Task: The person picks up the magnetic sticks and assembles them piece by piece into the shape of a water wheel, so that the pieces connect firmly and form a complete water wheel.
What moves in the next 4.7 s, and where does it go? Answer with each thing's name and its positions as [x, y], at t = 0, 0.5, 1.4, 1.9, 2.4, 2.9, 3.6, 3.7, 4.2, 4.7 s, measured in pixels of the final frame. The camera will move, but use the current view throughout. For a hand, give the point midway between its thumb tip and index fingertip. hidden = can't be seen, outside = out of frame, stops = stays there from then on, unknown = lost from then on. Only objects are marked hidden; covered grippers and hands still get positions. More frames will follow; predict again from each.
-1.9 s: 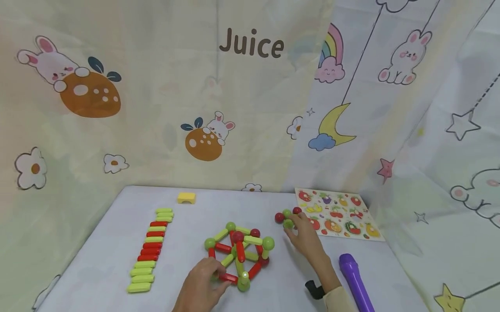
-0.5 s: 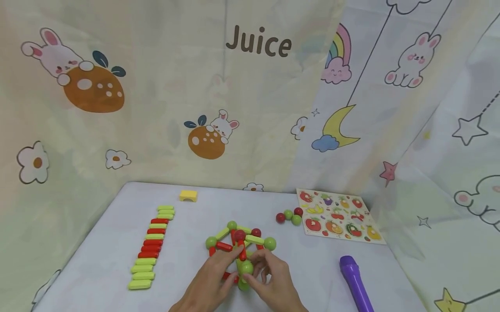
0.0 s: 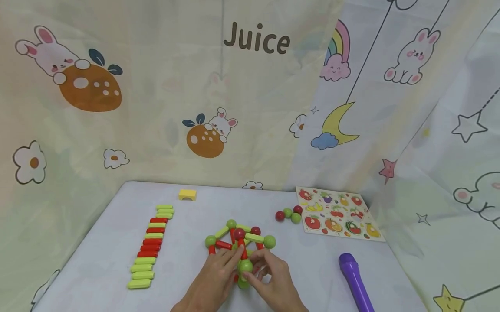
green magnetic ball: [245, 267] [246, 268] [267, 251] stops
lime green magnetic stick: [139, 283] [139, 283] [139, 283] [140, 285] [174, 287] [238, 254] stops
lime green magnetic stick: [142, 275] [142, 275] [142, 275] [142, 275] [142, 275] [142, 275] [142, 275] [142, 275] [142, 279] [187, 290]
left hand: [243, 262] [218, 275] unknown
right hand: [245, 267] [248, 280] [262, 265] [261, 264] [262, 265] [262, 265] [263, 265] [271, 258] [274, 261] [292, 237]

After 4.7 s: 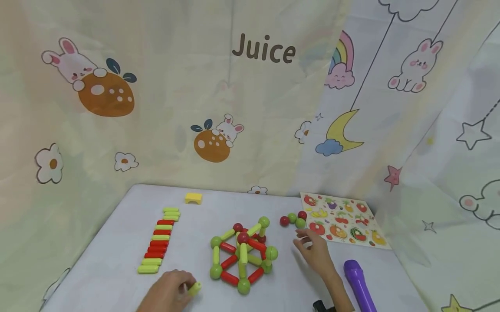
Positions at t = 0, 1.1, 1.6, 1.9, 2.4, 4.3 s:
green magnetic ball: [300, 224] [300, 224] [271, 253] [246, 271] [246, 271] [261, 267]
lime green magnetic stick: [193, 289] [246, 280] [245, 280] [244, 283] hidden [258, 276]
lime green magnetic stick: [148, 270] [148, 270] [148, 270] [148, 270] [148, 270] [173, 273]
left hand: [204, 296] [249, 286] [247, 287] [244, 277] [247, 271] [180, 277]
right hand: [296, 241] [302, 226] [269, 254] [245, 274] [245, 272] [268, 255]

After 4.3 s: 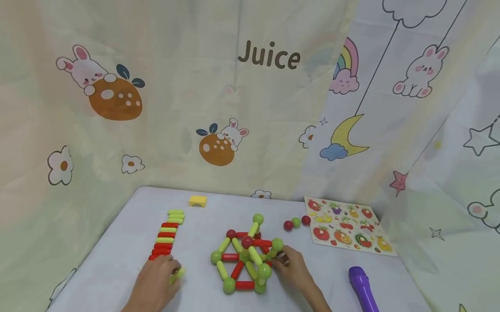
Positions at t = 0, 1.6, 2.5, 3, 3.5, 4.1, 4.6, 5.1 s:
green magnetic ball: [296, 223] [296, 223] [296, 223] [296, 223] [296, 227] [247, 254] [230, 270] [230, 271]
lime green magnetic stick: [177, 275] [239, 256] [239, 256] [239, 256] [239, 256] [239, 256] hidden hidden
lime green magnetic stick: hidden [160, 264] [231, 274] [232, 275] [232, 277] stops
dark red magnetic ball: [288, 225] [288, 225] [288, 225] [288, 225] [285, 226] [279, 236] stops
left hand: [184, 279] [158, 275] [233, 281] stops
right hand: [272, 259] [272, 261] [273, 260] [292, 234] [296, 229] [248, 257] [229, 277] [228, 278]

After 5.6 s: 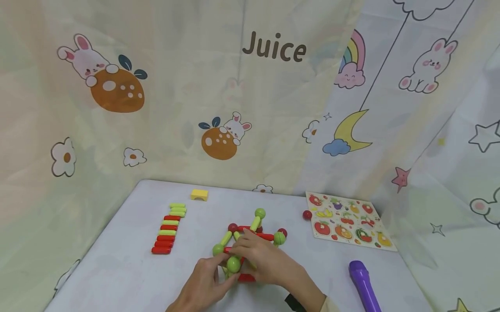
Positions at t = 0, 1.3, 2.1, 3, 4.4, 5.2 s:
red and green magnetic wheel structure: [248, 249] [249, 249] [250, 255] [247, 259] stops
green magnetic ball: [280, 238] [279, 238] [272, 264] [261, 275] [261, 274] [239, 275]
green magnetic ball: hidden [266, 264] [240, 267] [227, 269] [228, 269] [218, 249]
green magnetic ball: [234, 264] [233, 261] [222, 240] [217, 237] [218, 237] [227, 222]
lime green magnetic stick: hidden [257, 248] [246, 251] [238, 254] [238, 254] [233, 245]
lime green magnetic stick: hidden [263, 273] [238, 278] [226, 279] [227, 279] [217, 258]
lime green magnetic stick: hidden [241, 247] [236, 238] [233, 240] [233, 239] [238, 231]
lime green magnetic stick: [232, 275] [232, 271] [221, 250] [217, 248] [216, 246] hidden
red magnetic stick: [161, 250] [161, 250] hidden [185, 264] [222, 252] [223, 234]
left hand: [240, 270] [231, 283] [175, 256] [188, 269] [224, 294] [172, 254]
right hand: [235, 267] [276, 252] [268, 281] [257, 292] [276, 267] [265, 283]

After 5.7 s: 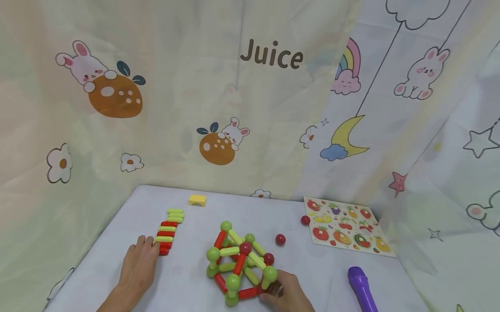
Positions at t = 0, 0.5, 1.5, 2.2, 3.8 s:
red and green magnetic wheel structure: [241, 263] [241, 263] [241, 264] [239, 263] [225, 258]
green magnetic ball: [233, 283] [233, 283] [233, 283] [226, 281] [197, 257]
green magnetic ball: [213, 255] [213, 255] [213, 255] [212, 249] [206, 227]
green magnetic ball: [226, 227] [226, 227] [226, 227] [230, 224] [234, 219]
lime green magnetic stick: [230, 251] [230, 251] [230, 251] [228, 249] [217, 236]
red magnetic stick: [220, 240] [220, 240] [220, 240] [221, 236] [220, 223]
red magnetic stick: [163, 252] [172, 257] [223, 268] [219, 264] [202, 241]
left hand: [155, 258] [171, 265] [225, 270] [208, 272] unknown
right hand: [261, 293] [260, 294] [260, 293] [255, 298] [222, 303]

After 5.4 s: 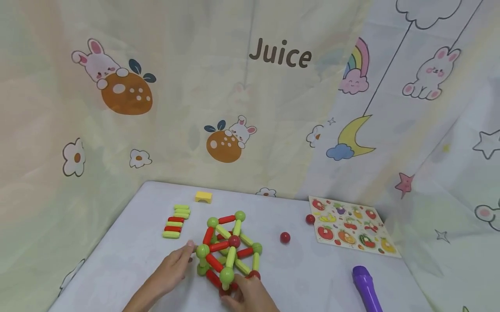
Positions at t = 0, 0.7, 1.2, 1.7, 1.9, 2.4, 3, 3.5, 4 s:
red and green magnetic wheel structure: [230, 255] [241, 254] [250, 258] stops
green magnetic ball: [203, 251] [231, 269] [266, 271] [265, 271] [265, 271] [265, 271] [265, 274] [265, 283] [264, 292]
green magnetic ball: [212, 223] [214, 241] [231, 266] [231, 265] [231, 265] [231, 266] [230, 268] [229, 279] [227, 286]
green magnetic ball: [240, 216] [230, 217] [221, 235] [221, 234] [221, 235] [221, 235] [221, 236] [220, 243] [220, 248]
lime green magnetic stick: [223, 231] [230, 241] [241, 252] [241, 251] [242, 252] [242, 252] [241, 253] [239, 263] [239, 269]
lime green magnetic stick: [237, 228] [238, 228] [236, 238] [236, 237] [236, 238] [236, 238] [236, 239] [234, 245] [234, 250]
red magnetic stick: [227, 219] [223, 228] [225, 249] [226, 249] [226, 249] [226, 249] [226, 251] [224, 261] [223, 267]
red magnetic stick: [208, 236] [222, 254] [248, 268] [248, 268] [248, 268] [248, 269] [247, 271] [246, 282] [246, 288]
red magnetic stick: [214, 263] [248, 268] [274, 257] [274, 257] [273, 257] [273, 258] [273, 260] [272, 267] [272, 273]
left hand: [197, 248] [228, 281] unknown
right hand: [224, 299] [260, 284] [280, 259] [284, 242] [281, 237] [277, 236] [274, 238] [270, 241] [270, 243]

